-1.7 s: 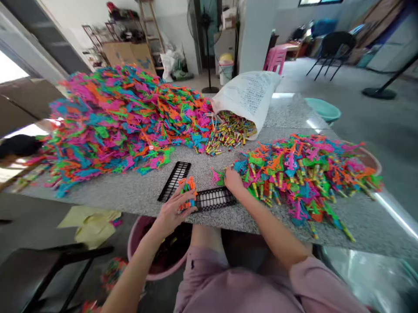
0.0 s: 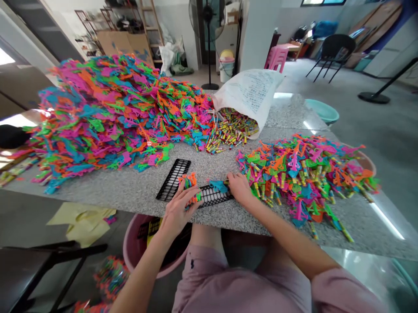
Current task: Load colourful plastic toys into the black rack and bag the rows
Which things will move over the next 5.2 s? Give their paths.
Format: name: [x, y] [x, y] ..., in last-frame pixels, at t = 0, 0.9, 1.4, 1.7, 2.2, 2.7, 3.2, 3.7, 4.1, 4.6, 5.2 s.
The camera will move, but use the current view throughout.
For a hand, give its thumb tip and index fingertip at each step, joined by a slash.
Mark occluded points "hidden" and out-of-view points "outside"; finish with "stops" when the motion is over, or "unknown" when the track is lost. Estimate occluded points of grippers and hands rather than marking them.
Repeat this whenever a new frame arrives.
blue plastic toys: [219, 186] [198, 180] hidden hidden hidden hidden hidden hidden hidden hidden hidden
orange and green plastic toys: hidden hidden [244, 162] [221, 182] [202, 194] [201, 193] hidden hidden hidden hidden hidden
green and pink plastic toys: hidden hidden hidden hidden hidden hidden [242, 187] [239, 179] [207, 180] hidden hidden
green plastic toys: hidden hidden hidden hidden hidden hidden [253, 198] [253, 198] [253, 198] [253, 198] [239, 188]
left hand: [200, 203]/[201, 191] [201, 202]/[202, 193] [202, 201]/[201, 193] [203, 200]/[202, 195] [200, 198]/[202, 193] [204, 200]/[205, 189] [205, 198]/[203, 191] [204, 200]/[203, 194] [203, 199]/[203, 194] [204, 197]/[205, 188] [203, 195]/[204, 183]
right hand: [231, 182]/[228, 181] [201, 189]/[195, 182] [247, 172]/[244, 170] [217, 198]/[216, 194] [206, 204]/[204, 197] [209, 200]/[204, 193] [240, 179]/[241, 179] [243, 184]/[244, 181] [205, 186]/[201, 175] [231, 187]/[230, 179] [250, 193]/[248, 190]

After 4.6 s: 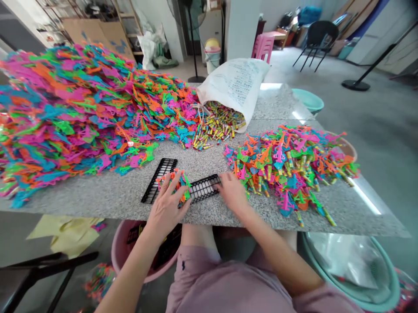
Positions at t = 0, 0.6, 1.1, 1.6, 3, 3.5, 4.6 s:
black plastic grid rack: [195, 191] [195, 190] [192, 191] [188, 192] [183, 187] [186, 189] [186, 189]
green plastic toys: [243, 187] [221, 182] [221, 183] [222, 184] [180, 187] hidden hidden
green and pink plastic toys: hidden hidden hidden hidden [225, 156] [230, 154] [191, 173]
left hand: [189, 197]/[190, 188] [188, 196]/[188, 183] [185, 196]/[188, 183] [177, 196]/[180, 183] [181, 192]/[183, 186] [184, 194]/[186, 188] [183, 193]/[186, 187]
right hand: [218, 184]/[217, 176] [237, 188]/[235, 185] [234, 194]/[232, 190] [232, 194]/[230, 194] [190, 195]/[188, 192] [232, 167]/[234, 163] [188, 180]/[186, 175]

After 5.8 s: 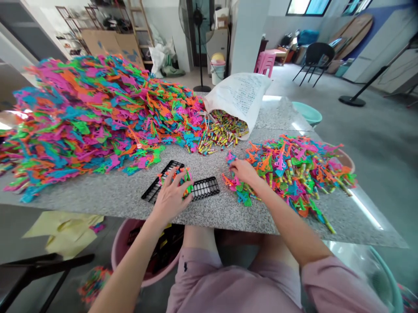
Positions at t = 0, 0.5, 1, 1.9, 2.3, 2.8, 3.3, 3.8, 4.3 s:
green, pink and orange plastic toys: hidden [241, 181] [204, 185] [192, 188] hidden hidden hidden hidden hidden
pink and orange plastic toys: [230, 182] [230, 182] [230, 182] [230, 182] [229, 181] [201, 175] [191, 172] hidden hidden
right hand: [231, 170]/[228, 171] [249, 185]/[246, 182] [197, 197]/[198, 195] [194, 192]/[191, 191] [243, 185]/[238, 181] [197, 180]/[194, 179] [191, 180]/[188, 179] [241, 175]/[240, 171] unknown

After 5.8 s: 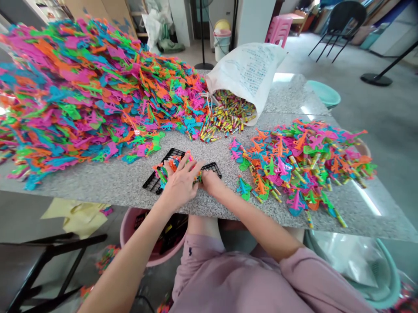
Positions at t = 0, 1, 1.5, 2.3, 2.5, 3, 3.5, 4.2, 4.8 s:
green and blue plastic toys: [244, 189] [212, 161] [194, 163] hidden hidden hidden hidden hidden hidden
pink and blue plastic toys: hidden hidden hidden hidden [267, 176] [205, 174] [197, 177] hidden hidden
orange and green plastic toys: hidden [266, 205] [266, 205] [266, 205] [266, 205] [266, 205] [266, 205] [242, 183] [225, 167]
left hand: [197, 182]/[205, 167] [196, 181]/[199, 176] [196, 180]/[200, 172] [201, 179]/[198, 174] [199, 180]/[199, 176] [199, 180]/[199, 176] [197, 182]/[205, 170] [202, 179]/[201, 175] [202, 179]/[202, 175]
right hand: [200, 183]/[197, 179] [206, 171]/[207, 166] [196, 171]/[190, 163] [298, 183]/[287, 180] [265, 178]/[263, 175] [202, 183]/[205, 180] [198, 180]/[197, 174] [230, 187]/[227, 183] [224, 175]/[220, 167]

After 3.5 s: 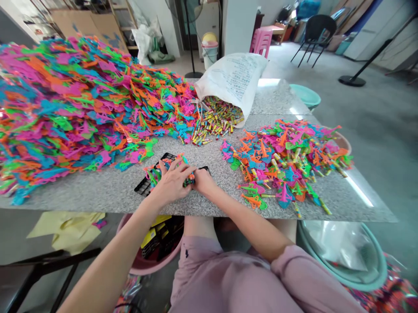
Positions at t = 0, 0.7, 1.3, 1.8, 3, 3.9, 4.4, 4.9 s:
orange and green plastic toys: [255, 202] [232, 181] [215, 166] [193, 162] hidden hidden hidden hidden
green and pink plastic toys: hidden [248, 187] hidden hidden hidden hidden [198, 173] [192, 175]
right hand: [191, 182]/[190, 176] [222, 186]/[219, 183] [215, 175]/[212, 168] [193, 171]/[189, 164] [220, 178]/[215, 171] unknown

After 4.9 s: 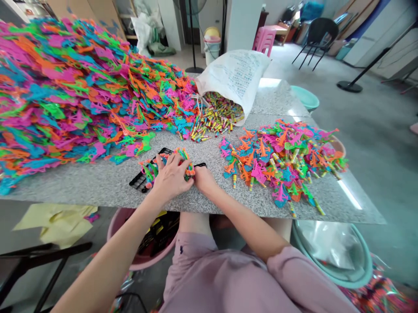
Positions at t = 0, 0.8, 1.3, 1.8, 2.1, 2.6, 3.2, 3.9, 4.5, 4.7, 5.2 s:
blue and orange plastic toys: [231, 170] [215, 171] [190, 165] hidden hidden hidden hidden hidden hidden hidden hidden
pink and blue plastic toys: hidden [224, 147] [224, 147] [223, 149] [220, 152] [200, 174] [190, 177] hidden hidden hidden hidden
pink and blue plastic toys: hidden hidden hidden hidden hidden [219, 160] [219, 160] [208, 155] [193, 161] [192, 163] hidden
left hand: [192, 177]/[193, 162] [186, 182]/[191, 174] [185, 181]/[192, 175] [189, 182]/[194, 173] [192, 182]/[195, 173] [191, 181]/[195, 171] [192, 183]/[197, 171] [194, 180]/[195, 172] [193, 179]/[198, 169] stops
right hand: [194, 175]/[192, 175] [209, 175]/[207, 172] [185, 170]/[185, 167] [227, 143]/[226, 145] [226, 151]/[227, 150] [195, 184]/[197, 183] [194, 183]/[193, 177] [212, 160]/[210, 159] [192, 167]/[187, 162] [191, 168]/[185, 166] [244, 172]/[239, 170]

